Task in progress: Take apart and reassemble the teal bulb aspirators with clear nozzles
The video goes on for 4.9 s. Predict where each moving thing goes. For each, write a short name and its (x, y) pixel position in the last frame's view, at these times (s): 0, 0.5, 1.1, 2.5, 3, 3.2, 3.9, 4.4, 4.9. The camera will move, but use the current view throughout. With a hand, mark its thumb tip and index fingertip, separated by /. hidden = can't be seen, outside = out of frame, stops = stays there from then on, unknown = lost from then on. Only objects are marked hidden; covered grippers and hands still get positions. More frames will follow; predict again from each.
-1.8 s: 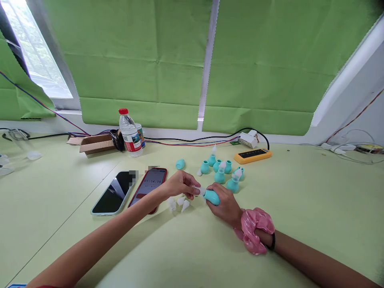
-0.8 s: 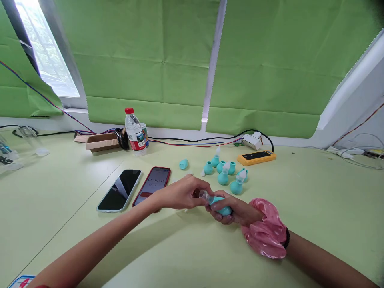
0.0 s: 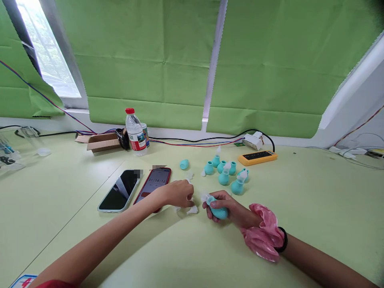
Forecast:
teal aspirator bulb: (218, 210) (217, 210) (220, 201) (227, 203) (228, 203) (225, 204) (226, 196) (192, 162) (197, 166)
clear nozzle base: (205, 198) (205, 200) (210, 190) (214, 188) (213, 189) (210, 189) (215, 181) (191, 154) (197, 158)
translucent nozzle tip: (190, 200) (198, 195) (205, 183) (210, 182) (209, 182) (205, 182) (209, 172) (190, 149) (196, 153)
small white valve insert: (193, 210) (196, 225) (196, 225) (196, 225) (196, 225) (196, 225) (196, 225) (196, 225) (201, 213)
left hand: (193, 205)/(190, 202) (193, 198)/(200, 191) (206, 183)/(204, 183) (210, 177)/(206, 181) (208, 176)/(205, 181) (208, 171)/(205, 182) (218, 177)/(215, 176) (196, 153)/(191, 155) (202, 158)/(196, 158)
right hand: (210, 205)/(204, 208) (207, 208)/(204, 208) (209, 195)/(211, 200) (215, 190)/(215, 199) (216, 187)/(213, 200) (214, 189)/(211, 199) (220, 179)/(212, 191) (198, 232)/(193, 212) (201, 219)/(197, 211)

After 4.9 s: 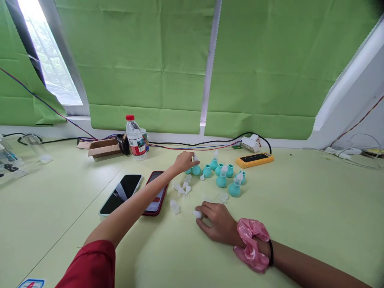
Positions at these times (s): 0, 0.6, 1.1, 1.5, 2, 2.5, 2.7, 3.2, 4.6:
clear nozzle base: (175, 206) (175, 206) (180, 210) (185, 213) (187, 207) (184, 210) (184, 209) (184, 207) (186, 210)
small white valve insert: (197, 214) (191, 200) (192, 197) (192, 195) (192, 202) (190, 203) hidden hidden (189, 204)
left hand: (200, 162)/(194, 162) (196, 161)/(192, 153) (181, 213)/(180, 211) (191, 218)/(189, 214) (190, 214)/(188, 210) (189, 215)/(190, 207) (189, 214)/(190, 206) (190, 213)/(189, 204) (192, 217)/(191, 204)
right hand: (199, 220)/(195, 213) (188, 202)/(186, 194) (188, 199)/(187, 195) (188, 198)/(187, 198) (194, 206)/(192, 206) (192, 211)/(187, 209) (193, 211)/(188, 208) (194, 211)/(187, 207) (192, 205)/(190, 214)

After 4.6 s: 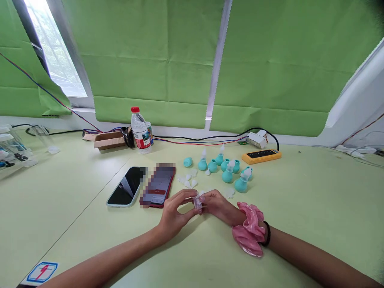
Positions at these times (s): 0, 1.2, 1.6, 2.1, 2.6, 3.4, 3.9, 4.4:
teal aspirator bulb: (188, 162) (191, 158) (196, 198) (191, 203) (191, 207) (198, 212) (190, 206) (188, 201)
clear nozzle base: (197, 202) (210, 195) (216, 191) (211, 197) (205, 206) (205, 209) (202, 202) (198, 198)
small white valve insert: (199, 197) (203, 195) (209, 191) (204, 197) hidden hidden hidden hidden
left hand: (201, 210)/(200, 197) (194, 160)/(192, 158) (202, 193)/(202, 194) (200, 200)/(196, 199) (204, 215)/(201, 211) (207, 218)/(203, 203) (202, 206)/(200, 201) (202, 205)/(200, 197)
right hand: (201, 198)/(198, 207) (213, 191)/(213, 197) (214, 191)/(210, 189) (210, 202)/(206, 196) (207, 213)/(202, 206) (204, 206)/(211, 220) (208, 199)/(200, 193) (210, 197)/(206, 195)

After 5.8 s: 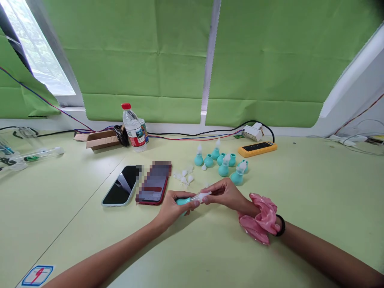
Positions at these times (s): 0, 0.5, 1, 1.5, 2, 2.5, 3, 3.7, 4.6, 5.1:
teal aspirator bulb: (183, 202) (182, 205) (183, 207) (183, 208) (217, 169) (211, 169) stops
clear nozzle base: (196, 198) (194, 200) (195, 200) (195, 200) (224, 159) (213, 160) (214, 163) stops
translucent nozzle tip: (204, 196) (202, 197) (203, 196) (202, 196) (228, 155) (215, 155) (215, 158) stops
clear nozzle base: hidden hidden hidden hidden (211, 186) (211, 186) (211, 186) hidden (203, 187) (202, 190)
left hand: (199, 202)/(199, 198) (199, 204)/(197, 197) (197, 206)/(197, 195) (196, 205)/(196, 194) (186, 178)/(191, 171) (192, 171)/(194, 166) (194, 178)/(200, 176) (188, 191)/(191, 190) (197, 194)/(195, 188) (198, 195)/(196, 188)
right hand: (204, 201)/(199, 193) (204, 199)/(198, 196) (205, 198)/(199, 197) (204, 196)/(196, 199) (228, 152)/(227, 157) (214, 153)/(216, 159) (215, 153)/(216, 151) (208, 193)/(201, 187) (206, 188)/(203, 182) (204, 188)/(202, 184)

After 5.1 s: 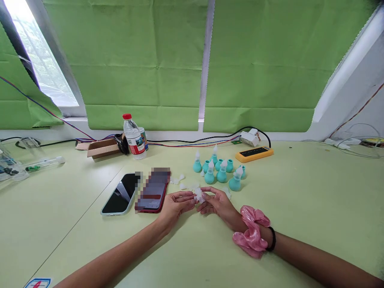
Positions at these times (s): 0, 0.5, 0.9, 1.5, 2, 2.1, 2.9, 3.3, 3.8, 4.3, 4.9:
left hand: (195, 201)/(194, 194) (194, 198)/(192, 192) (196, 201)/(193, 195) (195, 201)/(192, 193) (197, 203)/(195, 197) (197, 202)/(194, 197) (194, 200)/(192, 195) (194, 199)/(192, 197) (193, 199)/(190, 189) (193, 204)/(193, 187) (195, 207)/(198, 196)
right hand: (201, 194)/(200, 190) (201, 196)/(202, 190) (198, 200)/(201, 193) (204, 192)/(203, 187) (205, 189)/(204, 185) (205, 190)/(204, 185) (200, 200)/(199, 191) stops

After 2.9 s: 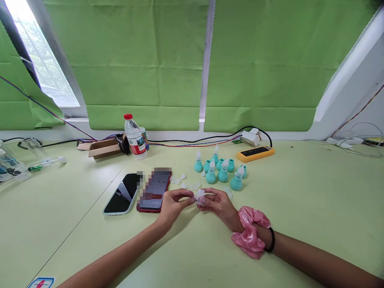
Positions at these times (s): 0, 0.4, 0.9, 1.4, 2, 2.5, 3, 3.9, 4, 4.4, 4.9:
small white valve insert: (196, 198) (197, 198) (196, 197) (197, 199) (198, 199) (198, 200) (198, 202) (197, 206) (197, 204) (197, 206) hidden
left hand: (196, 200)/(194, 195) (195, 199)/(194, 197) (195, 198)/(192, 189) (195, 203)/(195, 186) (197, 207)/(200, 195) (193, 194)/(193, 191) (202, 207)/(199, 199) (201, 212)/(201, 201) (201, 213)/(201, 199) (202, 211)/(200, 200) (201, 208)/(199, 200)
right hand: (202, 200)/(201, 191) (202, 201)/(200, 193) (202, 199)/(200, 187) (202, 200)/(202, 193) (202, 201)/(202, 195) (201, 205)/(204, 200) (202, 207)/(199, 199) (201, 209)/(197, 199) (202, 208)/(198, 199) (202, 208)/(198, 200) (204, 206)/(201, 197)

